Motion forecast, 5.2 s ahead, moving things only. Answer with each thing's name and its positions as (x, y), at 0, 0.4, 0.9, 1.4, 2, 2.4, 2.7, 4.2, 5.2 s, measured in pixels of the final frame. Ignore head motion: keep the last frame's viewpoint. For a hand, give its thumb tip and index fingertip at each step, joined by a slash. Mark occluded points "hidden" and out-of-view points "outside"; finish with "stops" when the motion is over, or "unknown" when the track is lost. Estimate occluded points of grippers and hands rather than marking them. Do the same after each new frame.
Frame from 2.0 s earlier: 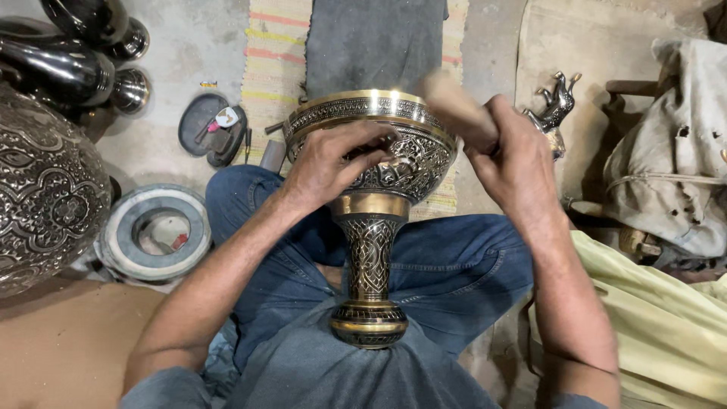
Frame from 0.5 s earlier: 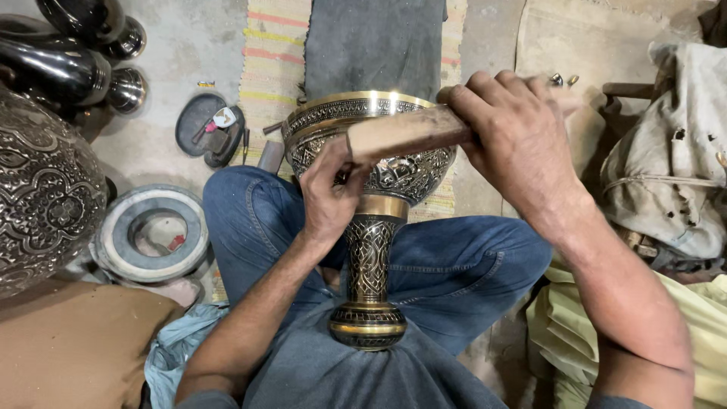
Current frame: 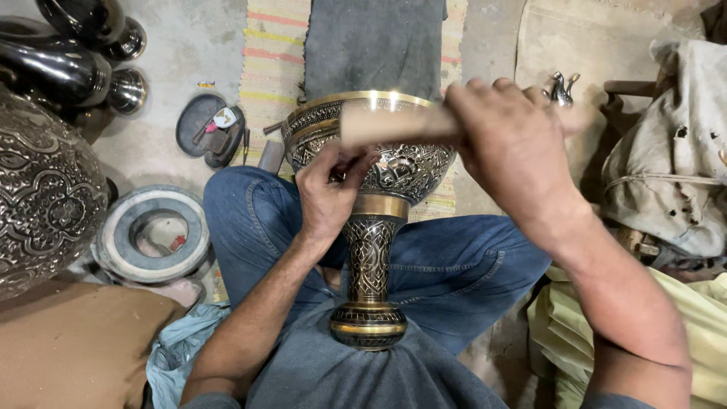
wooden mallet stick: (460, 123) (449, 122) (475, 132) (462, 136) (468, 144) (476, 150) (480, 149) (478, 158) (482, 168)
small metal chisel: (338, 172) (338, 171) (340, 173) (345, 174) (350, 174) (354, 172) (359, 169) (353, 175) (355, 180)
left hand: (371, 160)/(361, 149) (373, 158)/(361, 146) (371, 164)/(358, 143) (376, 164)/(370, 146) (375, 168)/(373, 146) (379, 170)/(378, 147) (379, 171)/(380, 150) (378, 168)/(378, 146) (379, 174)/(382, 153)
right hand: (449, 131)/(460, 103) (449, 130)/(454, 98) (466, 127)/(463, 107) (472, 138)/(471, 116) (478, 153)/(477, 125) (480, 161)/(484, 135) (474, 169)/(485, 142) (480, 168)/(485, 144) (479, 174)/(483, 151)

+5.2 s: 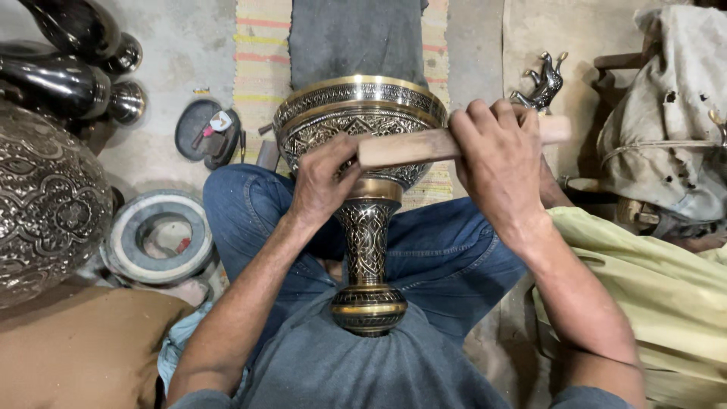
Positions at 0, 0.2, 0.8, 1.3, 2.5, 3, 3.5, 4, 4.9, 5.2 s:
left hand: (368, 160)/(368, 138) (368, 159)/(368, 137) (372, 167)/(374, 147) (358, 156)/(358, 140) (369, 168)/(369, 149) (366, 167)/(362, 150) (366, 166)/(365, 148) (369, 168)/(372, 151) (361, 171)/(361, 150) (362, 169)/(356, 156)
right hand: (462, 148)/(462, 124) (461, 144)/(463, 122) (459, 148)/(455, 126) (459, 149)/(457, 123) (461, 146)/(463, 128) (462, 144)/(463, 127) (458, 153)/(453, 122) (459, 140)/(455, 122) (458, 134)/(458, 124) (447, 140)/(448, 124)

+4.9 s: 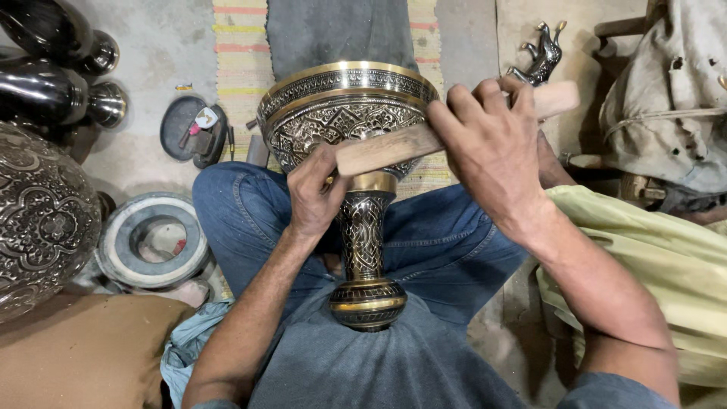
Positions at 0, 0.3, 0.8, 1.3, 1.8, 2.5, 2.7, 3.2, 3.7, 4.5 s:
wooden mallet stick: (457, 128) (452, 128) (453, 124) (446, 130) (455, 136) (448, 159) (455, 164) (446, 174) (468, 178) (459, 182)
left hand: (350, 166)/(348, 144) (351, 164)/(344, 151) (346, 165)/(341, 151) (346, 164)/(341, 156) (348, 162)/(348, 148) (395, 169)/(414, 152) (396, 170)/(415, 154) (392, 172)/(412, 157) (391, 169)/(415, 157) (391, 172)/(414, 163)
right hand: (447, 121)/(446, 110) (435, 128)/(435, 112) (428, 118)/(435, 110) (426, 127)/(427, 117) (437, 131)/(438, 121) (432, 158)/(451, 142) (439, 159)/(456, 148) (445, 153)/(462, 154) (447, 151)/(463, 151) (435, 159)/(447, 161)

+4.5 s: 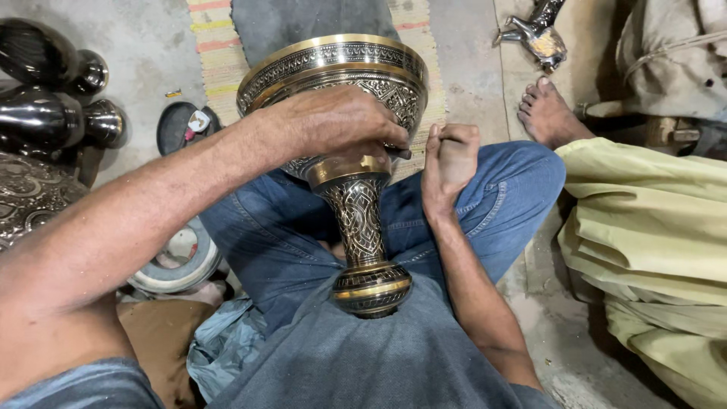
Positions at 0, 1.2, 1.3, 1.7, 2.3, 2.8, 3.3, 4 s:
wooden mallet stick: (456, 157) (462, 162) (432, 166) (430, 165) (426, 168) (433, 170) (430, 167) (436, 100)
small metal chisel: (398, 152) (397, 151) (397, 155) (394, 156) (394, 159) (392, 160) (389, 162) (339, 150)
left hand: (377, 157)/(400, 143) (380, 159)/(397, 144) (377, 159)/(398, 146) (377, 158)/(403, 150) (377, 163)/(397, 157) (375, 160)/(402, 156) (375, 155)/(385, 155) (357, 150)/(345, 133)
right hand: (427, 134)/(439, 135) (431, 134)/(444, 137) (426, 136)/(438, 138) (425, 136)/(438, 138) (417, 135)/(429, 141) (423, 135)/(434, 141) (423, 134)/(434, 139) (436, 108)/(421, 68)

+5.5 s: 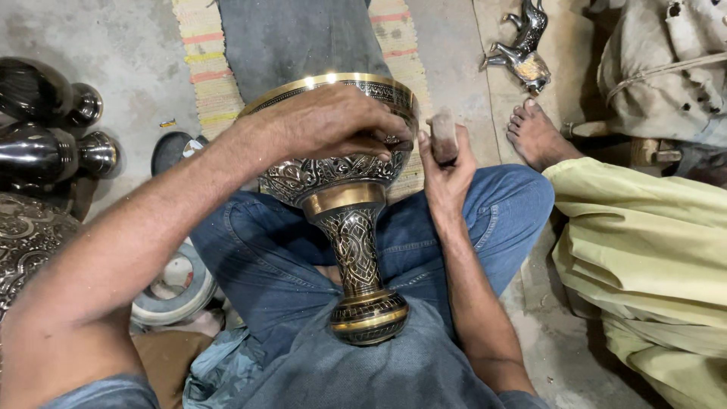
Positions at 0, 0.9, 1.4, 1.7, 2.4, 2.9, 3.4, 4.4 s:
wooden mallet stick: (444, 142) (454, 164) (439, 160) (447, 155) (459, 143) (445, 146) (469, 132) (435, 101)
small metal chisel: (398, 144) (400, 152) (400, 152) (401, 147) (398, 144) (389, 139) (388, 141) (309, 154)
left hand: (389, 158)/(410, 136) (383, 164)/(394, 153) (382, 162)/(400, 149) (384, 161)/(403, 142) (384, 156)/(405, 136) (378, 159)/(396, 136) (377, 154)/(396, 133) (342, 131)/(331, 115)
right hand: (421, 138)/(438, 124) (438, 140)/(448, 147) (430, 142)/(441, 145) (435, 139)/(446, 143) (440, 141)/(454, 133) (441, 138)/(457, 131) (447, 139)/(459, 118) (436, 112)/(434, 85)

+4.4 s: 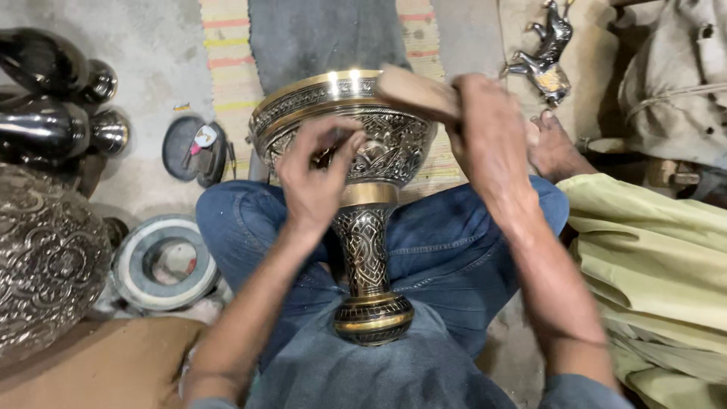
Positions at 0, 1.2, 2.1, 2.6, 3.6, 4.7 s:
wooden mallet stick: (454, 108) (443, 93) (460, 101) (488, 101) (491, 117) (481, 126)
small metal chisel: (326, 155) (334, 178) (335, 173) (340, 170) (349, 168) (379, 139)
left hand: (361, 133)/(351, 116) (361, 155)/(348, 145) (365, 151)/(351, 145) (366, 151)/(333, 129) (372, 147)/(364, 134) (387, 153)/(384, 131)
right hand: (455, 119)/(455, 91) (442, 85)/(452, 82) (458, 90)/(461, 90) (469, 94)/(467, 92) (484, 115)/(473, 92) (481, 145)/(481, 111)

